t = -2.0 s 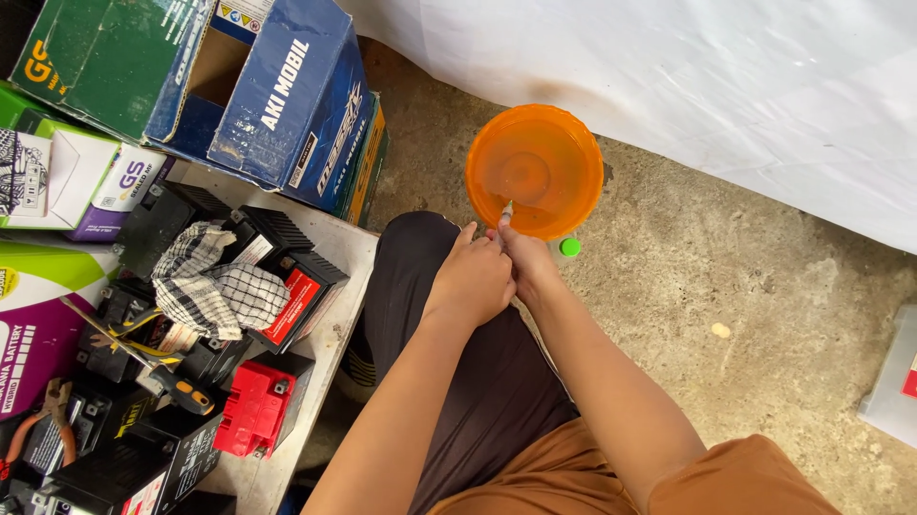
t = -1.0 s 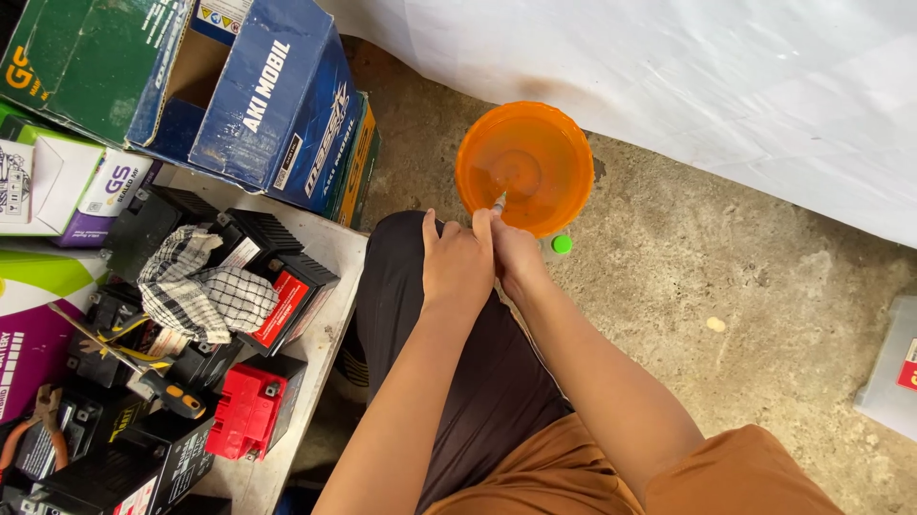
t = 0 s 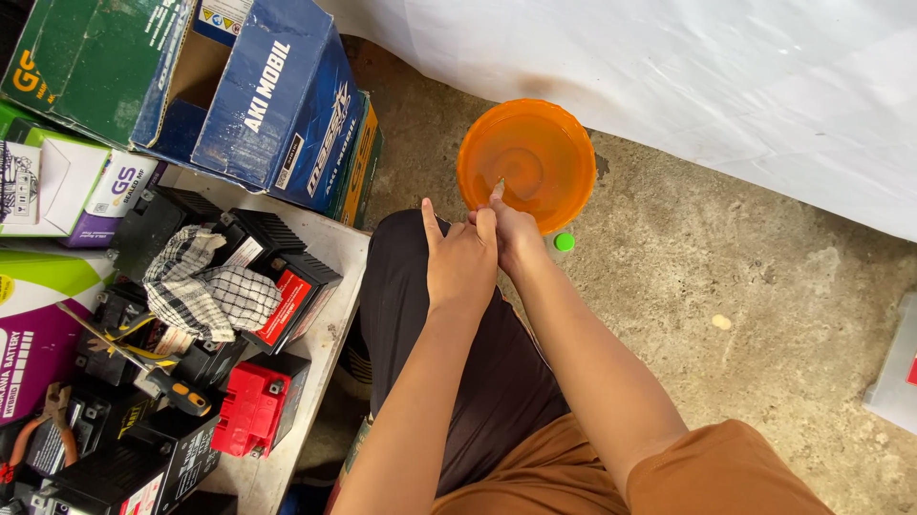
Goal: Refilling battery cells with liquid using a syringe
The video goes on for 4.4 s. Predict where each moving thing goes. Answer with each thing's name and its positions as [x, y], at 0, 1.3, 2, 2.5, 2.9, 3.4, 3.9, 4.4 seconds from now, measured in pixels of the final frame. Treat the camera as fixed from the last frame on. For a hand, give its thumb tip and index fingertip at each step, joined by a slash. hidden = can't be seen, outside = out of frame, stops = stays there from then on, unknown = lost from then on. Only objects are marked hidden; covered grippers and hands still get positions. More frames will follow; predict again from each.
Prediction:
right hand: [491, 192]/[488, 208] [499, 185]/[485, 198] [504, 180]/[490, 193] [507, 180]/[495, 195] [512, 176]/[496, 191] [514, 174]/[499, 188] [519, 171]/[503, 184] [522, 175]/[505, 188]

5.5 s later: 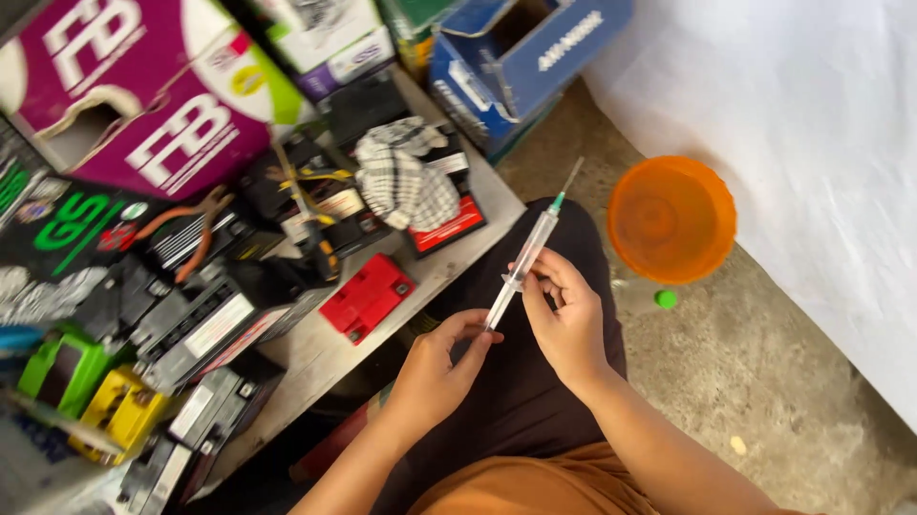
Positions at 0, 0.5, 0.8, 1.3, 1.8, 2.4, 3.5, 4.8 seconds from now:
clear plastic syringe with green needle hub: [519, 273] [427, 307] [420, 309] [307, 349] [242, 365] [240, 300] [227, 259] [204, 275]
left hand: [485, 342]/[492, 320] [418, 418]/[411, 380] [314, 455]/[292, 418] [272, 418]/[203, 373] [227, 431]/[234, 402] [191, 399]/[128, 354] [247, 369]/[167, 306] [249, 369]/[172, 305]
right hand: [524, 284]/[526, 253] [440, 306]/[410, 307] [404, 297]/[401, 286] [301, 381]/[280, 345] [290, 387]/[234, 279] [273, 284]/[195, 212] [276, 241]/[159, 234] [260, 258]/[115, 262]

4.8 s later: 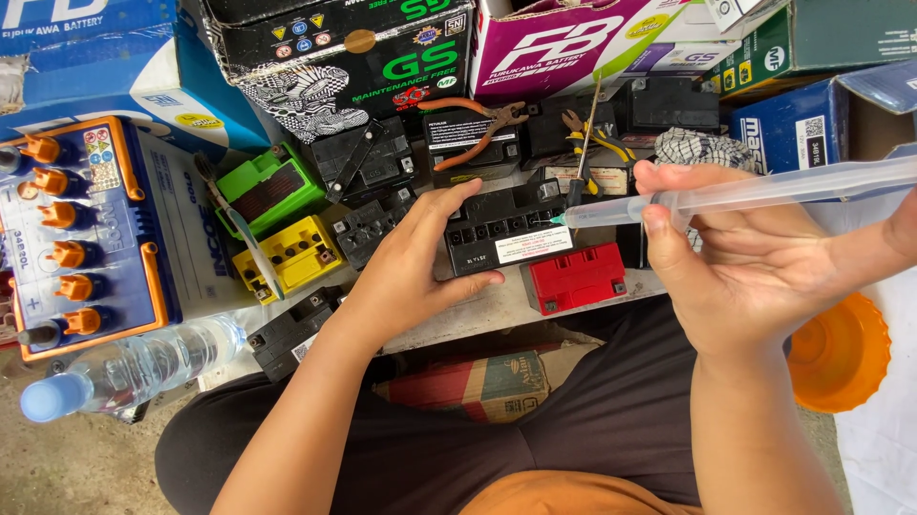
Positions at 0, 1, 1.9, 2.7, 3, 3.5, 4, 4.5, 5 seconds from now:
right hand: [652, 204]/[904, 181] [655, 204]/[885, 182] [654, 203]/[893, 184] [644, 202]/[863, 180] [645, 204]/[863, 180] [644, 199]/[849, 174] [645, 200]/[837, 174] [642, 202]/[828, 174] [643, 202]/[818, 179]

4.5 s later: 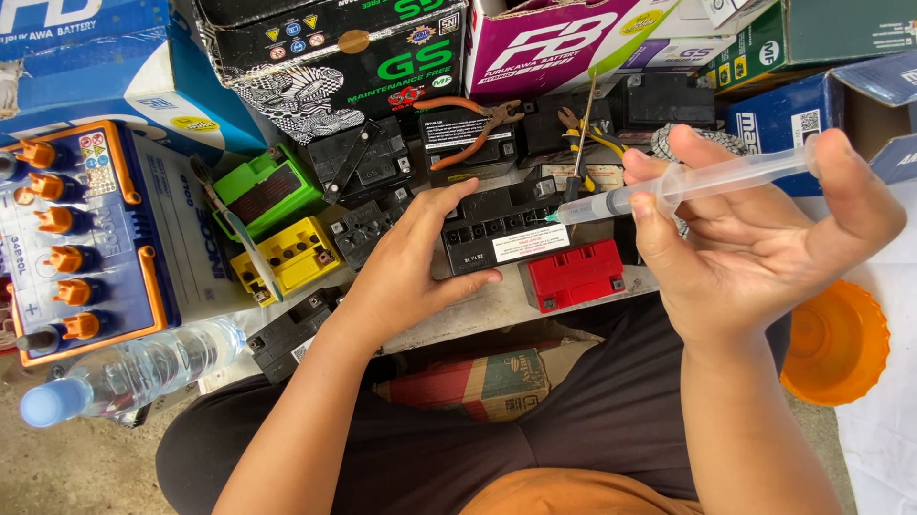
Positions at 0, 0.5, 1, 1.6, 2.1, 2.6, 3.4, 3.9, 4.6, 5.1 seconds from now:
clear plastic syringe with green needle hub: [672, 187] [672, 188] [673, 188] [669, 188] [670, 187] [669, 187] [659, 175] [635, 162] [605, 167] [606, 169]
right hand: [637, 200]/[820, 169] [637, 200]/[810, 174] [639, 197]/[809, 170] [640, 202]/[801, 170] [635, 201]/[789, 176] [636, 197]/[789, 176] [711, 153]/[712, 80] [721, 128]/[685, 114] [689, 135]/[604, 158] [698, 144]/[609, 168]

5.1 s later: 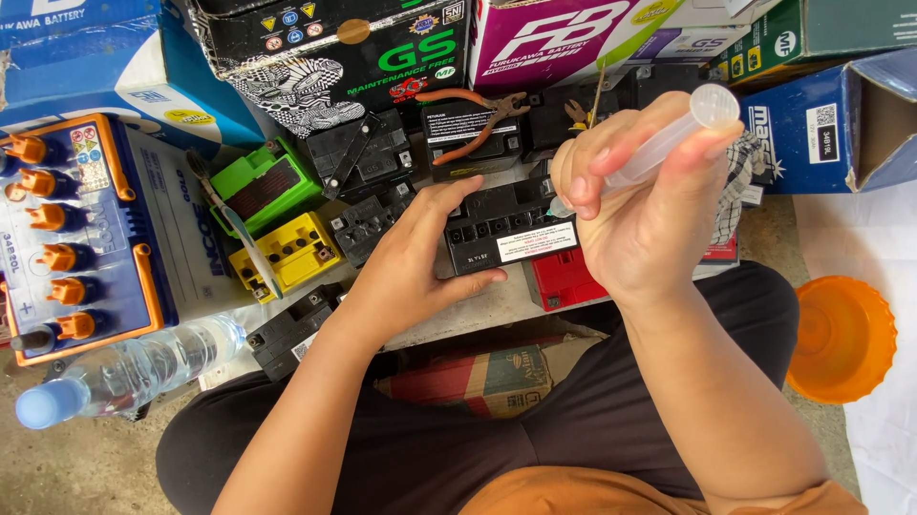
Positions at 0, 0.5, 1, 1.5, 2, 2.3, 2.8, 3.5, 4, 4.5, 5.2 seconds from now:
clear plastic syringe with green needle hub: [619, 169] [618, 171] [623, 170] [653, 169] [637, 174] [625, 182] [625, 177] [626, 172] [623, 170] [626, 184] [617, 179]
right hand: [720, 144]/[621, 168] [726, 152]/[618, 173] [737, 147]/[620, 167] [791, 154]/[654, 166] [770, 161]/[635, 180] [750, 177]/[624, 190] [759, 175]/[619, 195] [780, 162]/[619, 189] [772, 158]/[619, 189] [772, 181]/[624, 205] [765, 182]/[614, 202]

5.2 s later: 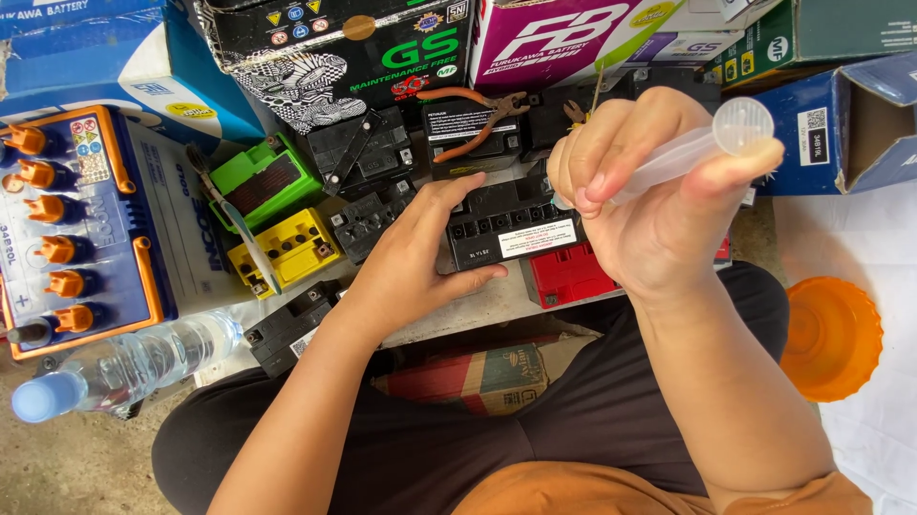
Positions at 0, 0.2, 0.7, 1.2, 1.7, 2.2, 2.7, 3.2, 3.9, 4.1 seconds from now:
clear plastic syringe with green needle hub: [623, 173] [622, 171] [625, 171] [675, 166] [713, 183] [702, 182] [690, 187] [687, 188] [663, 145] [668, 141]
right hand: [769, 174]/[619, 197] [769, 170]/[621, 194] [778, 166]/[622, 195] [908, 168]/[663, 196] outside/[716, 224] outside/[706, 223] [905, 175]/[696, 209] [901, 169]/[696, 204] [779, 118]/[688, 104] [784, 113]/[680, 105]

